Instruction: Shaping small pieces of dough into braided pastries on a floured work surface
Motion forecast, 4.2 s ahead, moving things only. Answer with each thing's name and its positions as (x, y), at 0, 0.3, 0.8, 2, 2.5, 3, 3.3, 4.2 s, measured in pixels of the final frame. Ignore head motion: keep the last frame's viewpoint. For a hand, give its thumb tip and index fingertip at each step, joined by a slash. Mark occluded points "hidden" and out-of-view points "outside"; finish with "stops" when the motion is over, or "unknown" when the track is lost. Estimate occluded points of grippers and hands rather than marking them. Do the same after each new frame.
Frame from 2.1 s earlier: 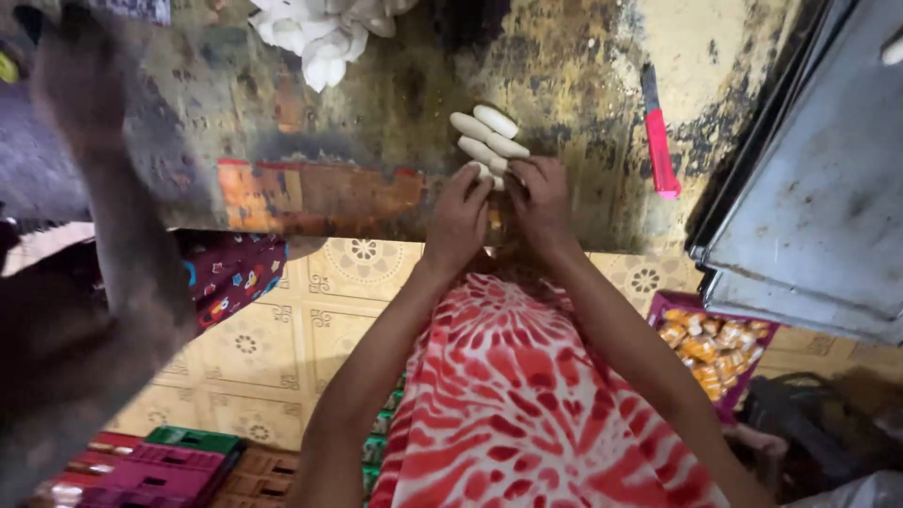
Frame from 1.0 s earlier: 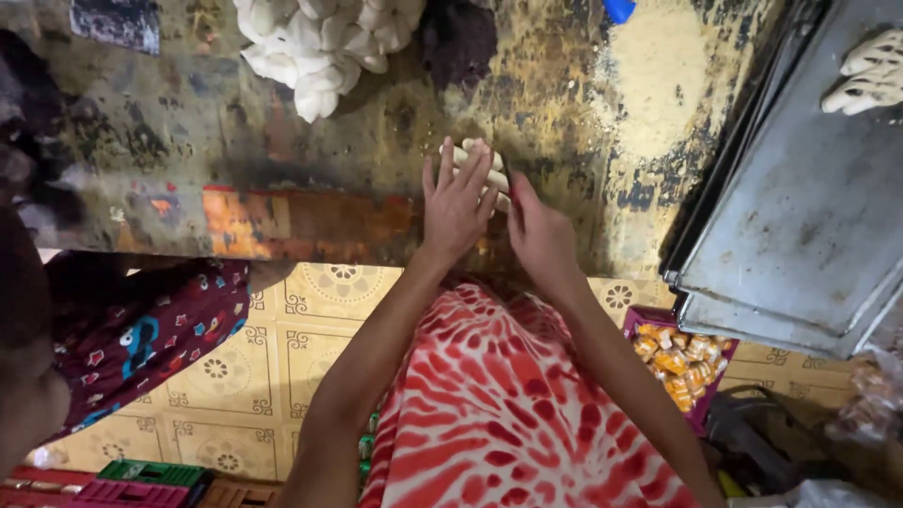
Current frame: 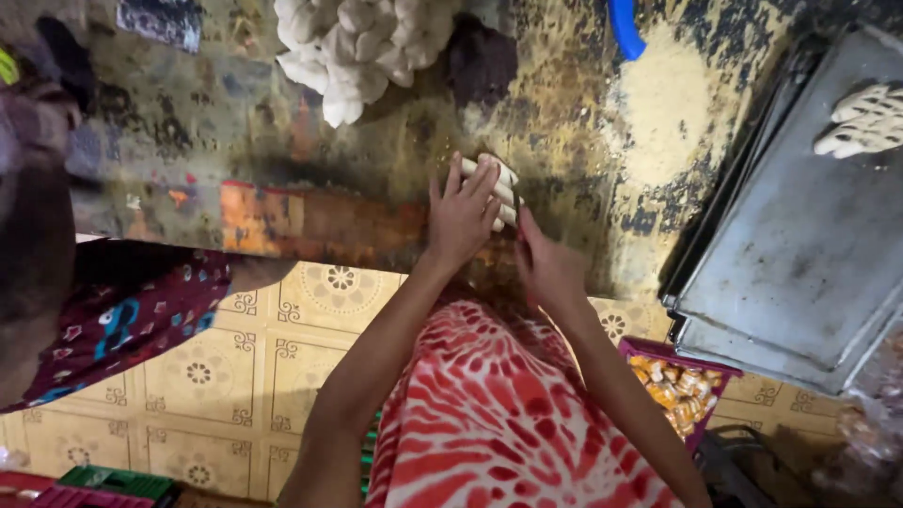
red utility knife: (518, 222) (511, 237) hidden (499, 243) (523, 230) (546, 218) (559, 211) (625, 222)
braided dough pastry: (495, 188) (495, 188) (495, 188) (495, 188) (495, 188) (495, 188) (495, 188) (591, 192)
left hand: (502, 197)/(499, 165) (499, 203)/(498, 171) (493, 196)/(493, 166) (479, 204)/(479, 175) (475, 210)/(476, 182) (472, 210)/(471, 183) (476, 220)/(466, 169) (568, 165)/(587, 156)
right hand: (516, 245)/(520, 207) (509, 247)/(508, 207) (501, 225)/(501, 186) (494, 247)/(493, 209) (490, 274)/(487, 241) (478, 242)/(477, 207) (555, 238)/(563, 224) (577, 229)/(621, 192)

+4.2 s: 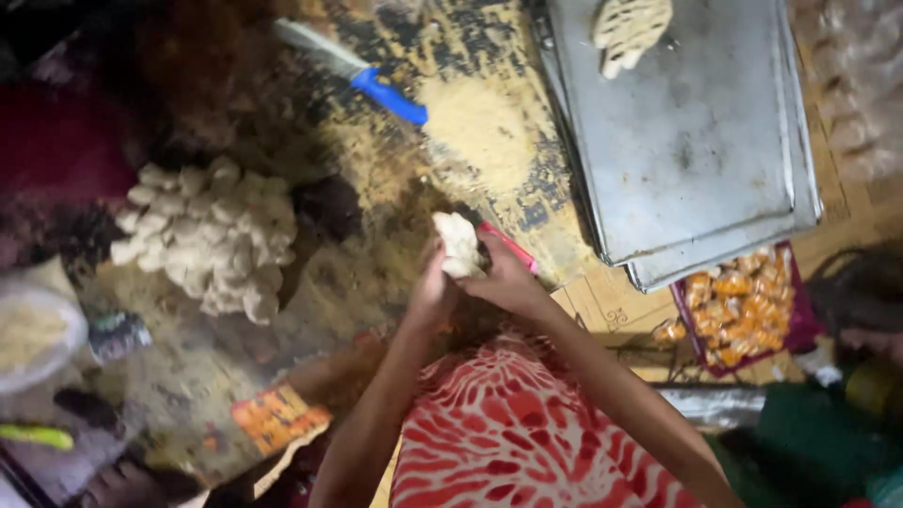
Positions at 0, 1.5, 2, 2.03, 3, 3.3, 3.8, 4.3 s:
braided dough pastry: (457, 246) (712, 22) (715, 11) (715, 11) (715, 11) (715, 11) (715, 11) hidden
small dough piece: hidden hidden hidden hidden (141, 250) (333, 311) (394, 304) (412, 284)
left hand: (426, 241)/(436, 221) outside (634, 98)/(633, 74) (612, 123)/(607, 100) (143, 247)/(116, 247) (339, 313)/(340, 300) (397, 306)/(392, 299) (423, 291)/(417, 284)
right hand: (455, 292)/(473, 234) (744, 43)/(763, 17) (669, 134)/(670, 113) (647, 154)/(644, 135) (381, 229)/(381, 216) (333, 202)/(325, 187) (377, 270)/(386, 259) (444, 302)/(424, 285)

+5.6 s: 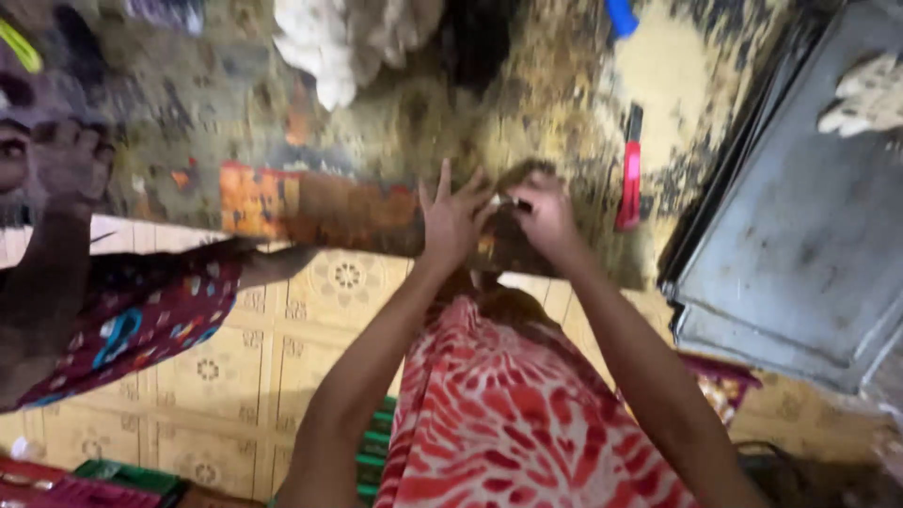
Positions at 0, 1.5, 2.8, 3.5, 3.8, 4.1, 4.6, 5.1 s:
small dough piece: (499, 202) (468, 143) stops
small dough piece: hidden (378, 32) (490, 195) (486, 195) (493, 201) (492, 208) (494, 152) (490, 143)
left hand: (493, 201)/(491, 180) (377, 28)/outside (492, 221)/(483, 199) (478, 210)/(472, 191) (483, 210)/(485, 200) (491, 211)/(489, 190) (458, 224)/(451, 192) (410, 9)/outside
right hand: (514, 201)/(507, 189) (483, 83)/(484, 37) (496, 205)/(493, 189) (502, 213)/(499, 208) (510, 216)/(509, 202) (502, 221)/(499, 201) (498, 166)/(505, 158) (509, 136)/(513, 122)

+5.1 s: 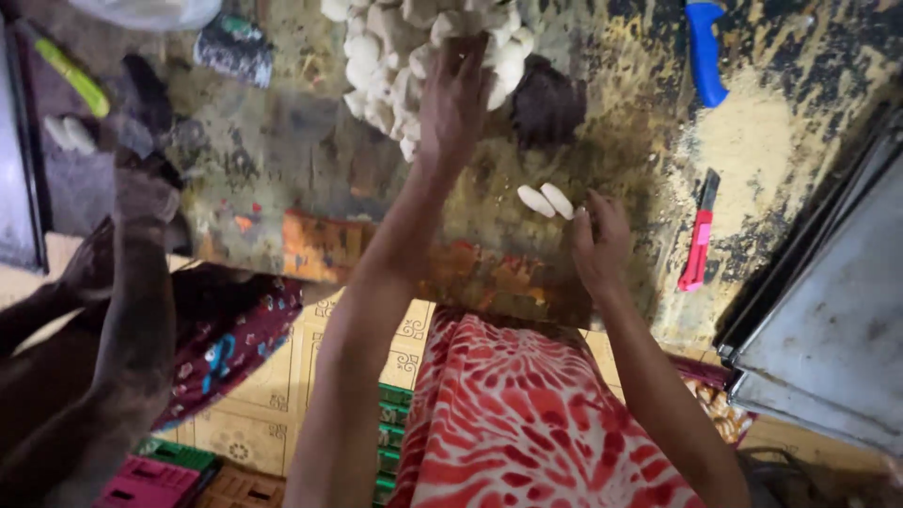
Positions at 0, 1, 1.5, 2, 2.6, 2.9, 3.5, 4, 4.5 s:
small dough piece: hidden (526, 258) (539, 254) (533, 253) (535, 262) (535, 249) (529, 262) (536, 223) (536, 223)
left hand: (489, 77)/(479, 35) (525, 267)/(522, 252) (549, 269)/(537, 249) (535, 265)/(534, 243) (539, 277)/(535, 261) (543, 272)/(539, 256) (532, 275)/(529, 252) (486, 172)/(484, 150) (448, 67)/(442, 49)
right hand: (583, 208)/(587, 191) (569, 187)/(574, 191) (551, 290)/(550, 268) (547, 263)/(549, 257) (547, 276)/(548, 264) (551, 272)/(551, 263) (546, 275)/(540, 264) (560, 252)/(567, 238) (581, 139)/(584, 129)

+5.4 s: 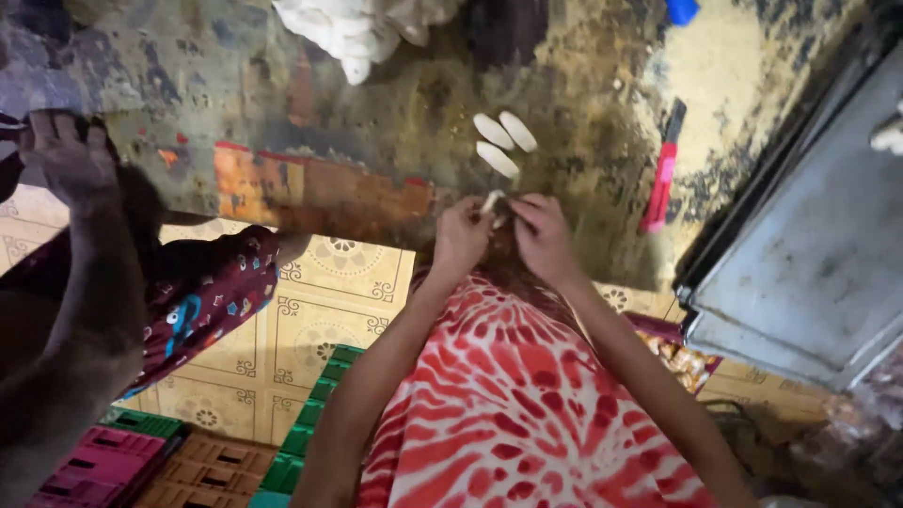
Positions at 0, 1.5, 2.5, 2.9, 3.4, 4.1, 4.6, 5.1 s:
small dough piece: (494, 205) (492, 216) (521, 159) stops
small dough piece: hidden hidden hidden hidden (442, 169) (495, 204) (497, 213) (492, 220)
left hand: (490, 214)/(489, 203) (485, 226)/(479, 205) (497, 188)/(505, 171) (368, 58)/(363, 30) (432, 180)/(444, 165) (492, 210)/(494, 200) (489, 216)/(496, 201) (492, 224)/(491, 202)
right hand: (512, 221)/(511, 204) (491, 226)/(494, 218) (522, 182)/(533, 179) (546, 158)/(550, 146) (498, 29)/(493, 6) (514, 233)/(507, 206) (512, 217)/(504, 195) (501, 224)/(498, 204)

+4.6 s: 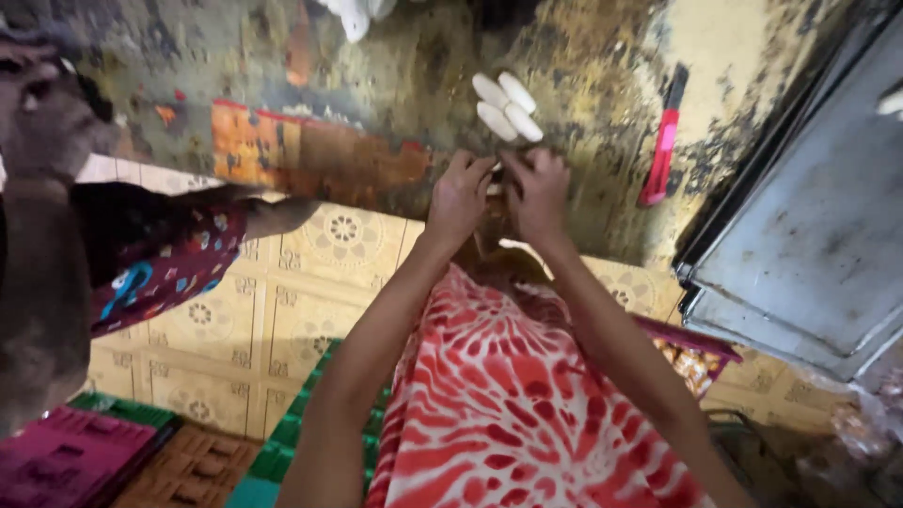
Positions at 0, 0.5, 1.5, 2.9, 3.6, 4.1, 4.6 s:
small dough piece: (495, 175) (491, 183) (497, 195) (498, 147) stops
small dough piece: hidden hidden hidden (404, 116) (480, 178) (487, 179) (485, 186)
left hand: (487, 178)/(495, 162) (490, 185)/(490, 162) (495, 198)/(495, 177) (396, 121)/(393, 101) (484, 181)/(478, 166) (491, 186)/(481, 172) (476, 205)/(478, 170)
right hand: (510, 179)/(503, 155) (500, 189)/(497, 167) (519, 207)/(508, 188) (501, 43)/(502, 31) (497, 153)/(500, 145) (497, 212)/(490, 196) (489, 202)/(494, 192)

